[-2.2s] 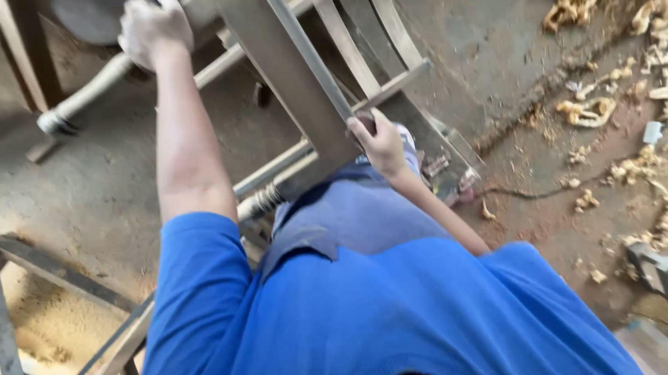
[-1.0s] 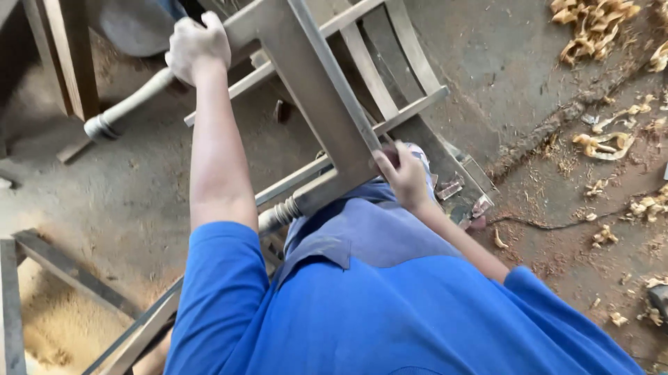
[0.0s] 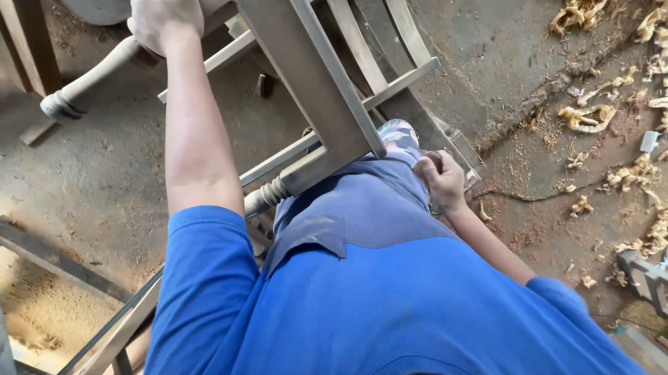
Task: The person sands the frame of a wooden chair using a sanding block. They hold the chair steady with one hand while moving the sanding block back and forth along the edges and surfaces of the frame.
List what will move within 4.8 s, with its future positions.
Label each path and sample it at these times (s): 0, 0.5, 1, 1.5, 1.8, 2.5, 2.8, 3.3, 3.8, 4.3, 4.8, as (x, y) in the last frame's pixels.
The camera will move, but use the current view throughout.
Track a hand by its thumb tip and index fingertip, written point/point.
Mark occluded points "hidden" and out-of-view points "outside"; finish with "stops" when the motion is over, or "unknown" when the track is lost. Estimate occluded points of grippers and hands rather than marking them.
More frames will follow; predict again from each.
dark reddish sanding block: (432, 162) (382, 148) outside (366, 119) outside (308, 12) outside (337, 62) (317, 27) outside (344, 69)
wooden chair with turned legs: (308, 78) (299, 79) (292, 69) (299, 68) (295, 72) (297, 70) (296, 65) stops
left hand: outside outside outside/(182, 10) outside/(183, 9) outside/(180, 6) outside/(181, 9) outside/(177, 1) stops
right hand: (417, 159)/(420, 160) (371, 135)/(381, 142) outside (354, 107)/(362, 114) outside (293, 9)/(305, 22) outside (324, 63)/(333, 38) (308, 23)/(305, 15) outside (337, 63)/(338, 41)

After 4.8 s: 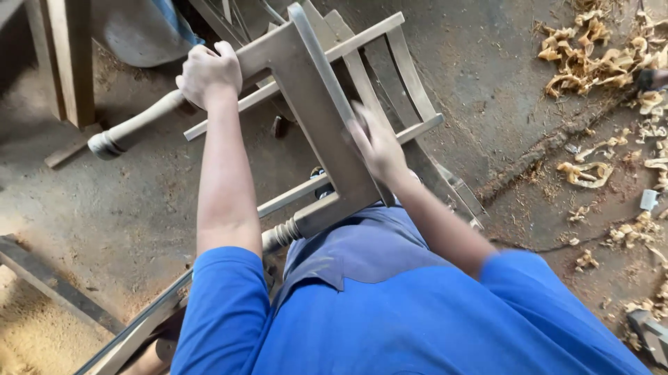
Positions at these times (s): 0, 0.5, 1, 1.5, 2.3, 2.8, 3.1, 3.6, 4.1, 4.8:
dark reddish sanding block: (360, 126) (311, 30) (407, 194) (431, 178) (329, 70) (314, 32) (327, 53) (318, 48) (387, 169) (315, 43)
left hand: (216, 43)/(221, 61) (214, 45)/(221, 64) (261, 64)/(260, 52) (361, 86)/(355, 52) (211, 43)/(219, 61) stops
right hand: (354, 122)/(355, 102) (303, 29)/(309, 26) (413, 187)/(405, 181) (428, 169)/(422, 169) (322, 66)/(321, 71) (305, 31)/(306, 29) (316, 53)/(314, 48) (305, 49)/(306, 40) (379, 161)/(375, 147) (304, 45)/(307, 28)

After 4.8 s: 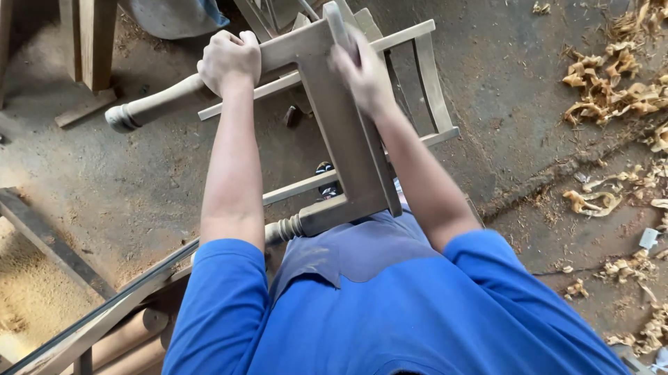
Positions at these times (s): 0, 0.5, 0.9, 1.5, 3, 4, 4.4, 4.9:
dark reddish sanding block: (349, 50) (374, 111) (349, 40) (384, 114) (418, 201) (356, 164) (324, 68) (323, 60)
wooden chair with turned legs: (338, 119) (338, 119) (339, 122) (341, 126) (349, 143) stops
left hand: (242, 35)/(247, 54) (245, 36)/(251, 57) (244, 35)/(248, 54) (251, 32)/(240, 39) (360, 184)/(353, 165) (380, 211)/(360, 165) (360, 95)/(328, 53) (372, 92)/(327, 49)
right hand: (338, 51)/(342, 33) (367, 114)/(373, 93) (341, 47)/(349, 21) (379, 118)/(388, 95) (429, 199)/(438, 177) (399, 157)/(409, 138) stops

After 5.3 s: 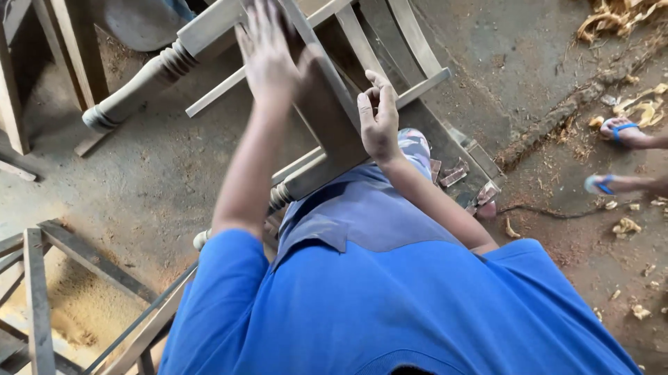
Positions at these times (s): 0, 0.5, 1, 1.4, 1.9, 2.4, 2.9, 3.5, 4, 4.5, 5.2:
dark reddish sanding block: (271, 19) (269, 10) (271, 27) (300, 79) (298, 79) (304, 79) (317, 101) (324, 122) (258, 82) (318, 104) (319, 98)
left hand: (323, 49)/(274, 11) (321, 40)/(270, 1) (324, 56)/(274, 17) (344, 110)/(295, 66) (341, 109)/(299, 68) (351, 116)/(307, 69) (366, 148)/(323, 96) (349, 164)/(331, 126) (260, 93)/(260, 95) (324, 114)/(322, 100) (316, 108)/(318, 82)

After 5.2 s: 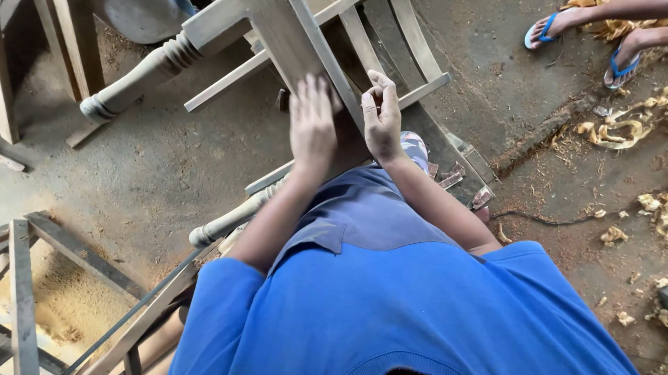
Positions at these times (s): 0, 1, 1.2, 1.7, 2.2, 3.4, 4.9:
dark reddish sanding block: (322, 94) (319, 95) (263, 5) (294, 54) (295, 49) outside (280, 31)
left hand: (318, 104)/(321, 78) (326, 112)/(325, 83) (283, 32)/(281, 2) (305, 72)/(306, 45) (300, 73)/(302, 43) (271, 15)/outside (295, 59)/(293, 27)

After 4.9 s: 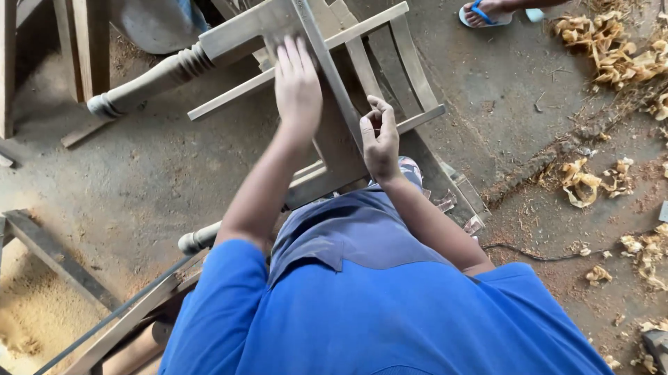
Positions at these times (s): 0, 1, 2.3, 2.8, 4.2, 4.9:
dark reddish sanding block: (288, 48) (329, 128) (289, 44) (324, 132) (314, 156) (331, 167)
left hand: (299, 74)/(300, 45) (334, 137)/(335, 117) (307, 72)/(302, 44) (294, 136)/(295, 112) (210, 26)/(203, 49) (210, 25)/(203, 48)
right hand: (366, 118)/(370, 98) (366, 117)/(368, 100) (366, 121)/(370, 102) (319, 170)/(324, 134) (313, 168)/(304, 149) (331, 178)/(323, 156)

